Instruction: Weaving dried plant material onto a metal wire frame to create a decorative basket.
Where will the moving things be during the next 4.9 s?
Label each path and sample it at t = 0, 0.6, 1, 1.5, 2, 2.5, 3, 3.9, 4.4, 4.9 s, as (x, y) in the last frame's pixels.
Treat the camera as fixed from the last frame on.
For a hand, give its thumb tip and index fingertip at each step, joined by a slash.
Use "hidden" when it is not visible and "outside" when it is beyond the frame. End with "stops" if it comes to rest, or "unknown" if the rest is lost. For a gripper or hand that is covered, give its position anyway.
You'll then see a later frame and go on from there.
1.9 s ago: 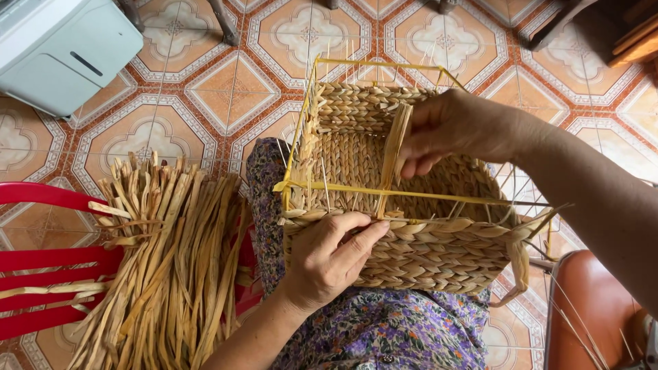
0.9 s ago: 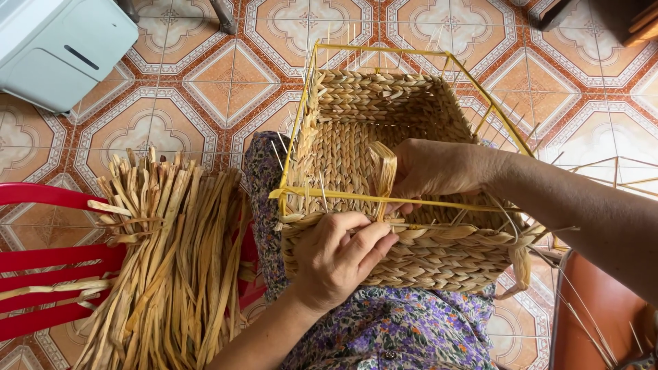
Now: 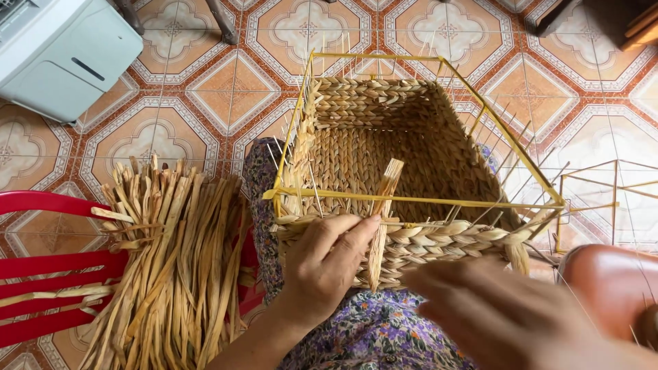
dried plant strand: (382, 211) (473, 289) (428, 163) (390, 234) (413, 170) (394, 175) (393, 184) (389, 185) (392, 213) (397, 292)
left hand: (372, 236)/(373, 218) (368, 229)/(382, 215) (383, 224)/(378, 208) (379, 221)/(365, 220) (379, 217)/(361, 219) (393, 245)/(395, 229) (389, 246)/(394, 234) (401, 237)/(387, 236) (380, 243)/(376, 219) (375, 229)/(380, 213)
right hand: (428, 294)/(412, 247) (578, 355)/(556, 330) (487, 121)/(465, 113) (400, 212)/(387, 204) (445, 143)/(424, 133) (401, 183)/(402, 191) (389, 197)/(399, 205) (389, 225)/(390, 223) (471, 245)/(454, 195) (431, 339)/(429, 337)

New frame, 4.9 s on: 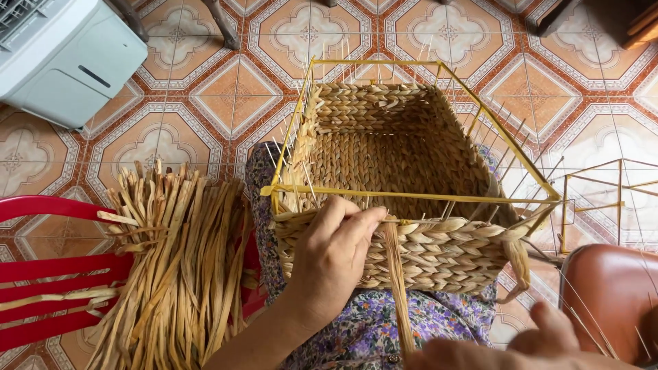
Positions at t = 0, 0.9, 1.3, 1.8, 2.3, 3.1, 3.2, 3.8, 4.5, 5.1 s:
dried plant strand: (399, 288) (376, 220) (380, 211) (392, 170) (395, 185) (394, 192) (393, 194) (395, 221) (424, 279) (431, 170)
left hand: (376, 225)/(380, 210) (398, 231)/(383, 220) (396, 233)/(372, 235) (395, 233)/(373, 239) (402, 250)/(394, 228) (401, 250)/(399, 235) (400, 250)/(397, 238) (396, 259)/(388, 226) (388, 231)/(396, 216) (397, 239)/(405, 221)
right hand: (434, 334)/(431, 332) (410, 204)/(379, 189) (379, 189)/(376, 181) (400, 157)/(378, 139) (396, 166)/(388, 177) (392, 197)/(394, 205) (388, 203)/(392, 210) (460, 230)/(442, 183) (455, 350)/(464, 341) (450, 133)/(438, 119)

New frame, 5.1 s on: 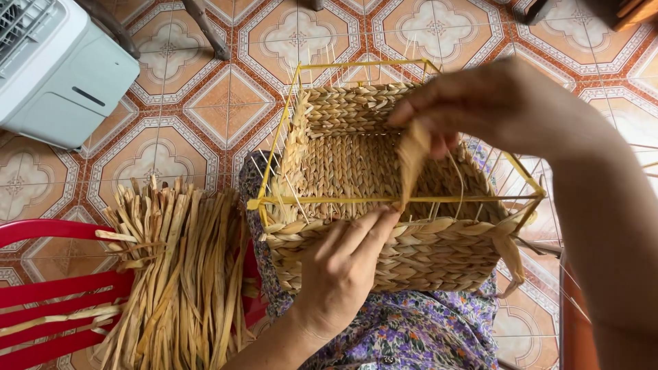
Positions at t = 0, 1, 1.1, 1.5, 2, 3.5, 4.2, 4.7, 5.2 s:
dried plant strand: (411, 162) (404, 183) (408, 193) (398, 194) (397, 203) (400, 202) (401, 231) (398, 281) (435, 210)
left hand: (384, 232)/(390, 214) (388, 225)/(380, 220) (387, 228)/(382, 222) (390, 247)/(404, 233) (380, 245)/(407, 235) (398, 252)/(393, 227) (386, 223)/(380, 215) (383, 235)/(388, 217) (383, 239)/(400, 228)
right hand: (426, 124)/(414, 112) (420, 164)/(394, 149) (416, 179)/(401, 171) (401, 169)/(397, 174) (391, 184)/(394, 188) (473, 133)/(461, 107) (406, 284)/(415, 276) (402, 277)/(398, 264) (424, 210)/(430, 198)

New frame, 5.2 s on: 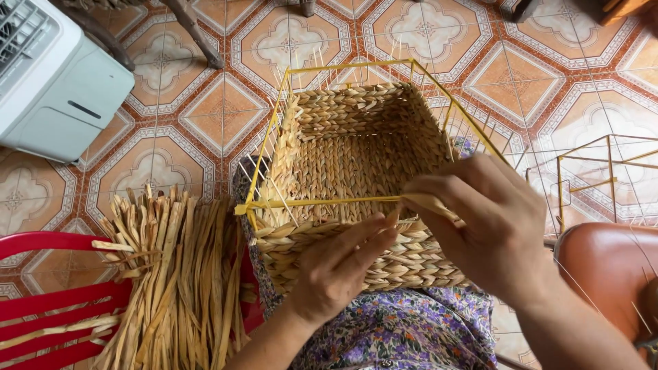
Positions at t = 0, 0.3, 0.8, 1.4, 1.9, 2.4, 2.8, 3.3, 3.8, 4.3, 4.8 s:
dried plant strand: (422, 203) (392, 206) (389, 187) (390, 191) (384, 201) (389, 207) (394, 201) (389, 199) (389, 249) (449, 237) (387, 188)
left hand: (372, 235)/(388, 223) (381, 228)/(385, 210) (385, 226)/(377, 223) (386, 229)/(379, 219) (387, 232)/(371, 222) (387, 233)/(377, 223) (385, 219)/(385, 219) (380, 211)/(375, 220) (384, 214)/(379, 218) (386, 226)/(391, 217) (390, 224)/(390, 227)
right hand: (409, 204)/(414, 192) (429, 87)/(413, 88) (380, 183)/(402, 193) (392, 168)/(389, 168) (384, 209)/(376, 206) (386, 218)/(385, 216) (465, 212)/(469, 182) (386, 238)/(388, 223) (410, 261)/(405, 242) (460, 248)/(466, 246) (449, 117)/(434, 114)

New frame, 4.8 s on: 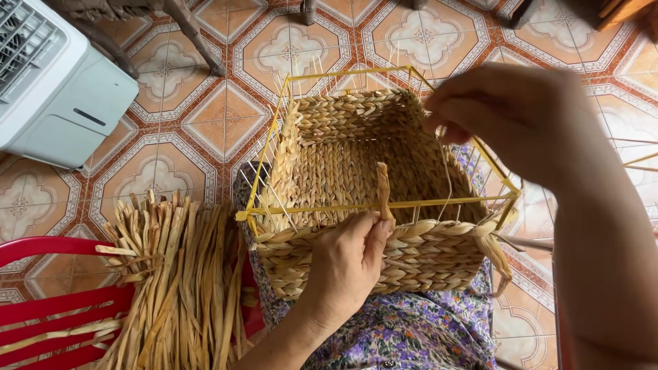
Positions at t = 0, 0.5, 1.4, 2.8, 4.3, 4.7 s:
dried plant strand: (383, 191) (375, 213) (390, 194) (388, 221) (421, 238) (409, 238)
left hand: (387, 226)/(386, 229) (382, 218)/(379, 227) (392, 235)/(391, 225) (391, 234)/(387, 228) (387, 226)/(384, 216) (387, 240)/(398, 221)
right hand: (439, 123)/(425, 120) (382, 211)/(384, 208) (397, 175)/(390, 171) (397, 226)/(395, 227) (437, 261)/(428, 249) (423, 256)/(415, 241)

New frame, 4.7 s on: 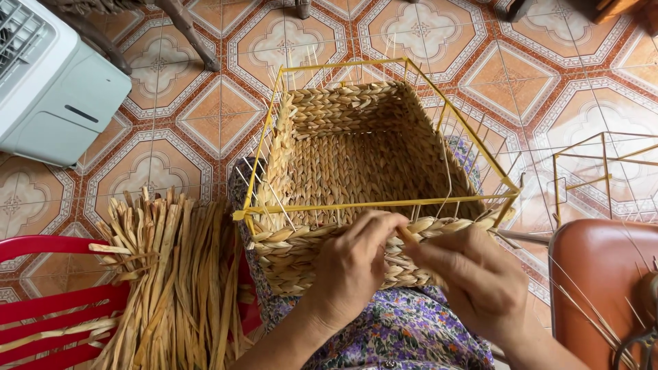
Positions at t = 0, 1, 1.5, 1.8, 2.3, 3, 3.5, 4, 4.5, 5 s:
dried plant strand: (408, 237) (396, 208) (397, 212) (396, 211) (402, 223) (403, 216) (421, 236) (391, 212) (421, 216) (411, 216)
left hand: (386, 239)/(396, 220) (395, 223)/(385, 224) (399, 232)/(397, 224) (403, 234)/(394, 227) (401, 234)/(388, 218) (398, 221)/(395, 224) (391, 234)/(399, 222) (387, 241)/(399, 223) (407, 222)/(414, 213) (394, 222)/(402, 213)
right hand: (422, 255)/(415, 241) (389, 194)/(392, 190) (394, 199)/(388, 194) (393, 199)/(387, 197) (397, 219)/(398, 217) (408, 250)/(407, 234) (444, 254)/(453, 248) (400, 206)/(401, 196) (435, 223)/(436, 195) (412, 252)/(418, 245)

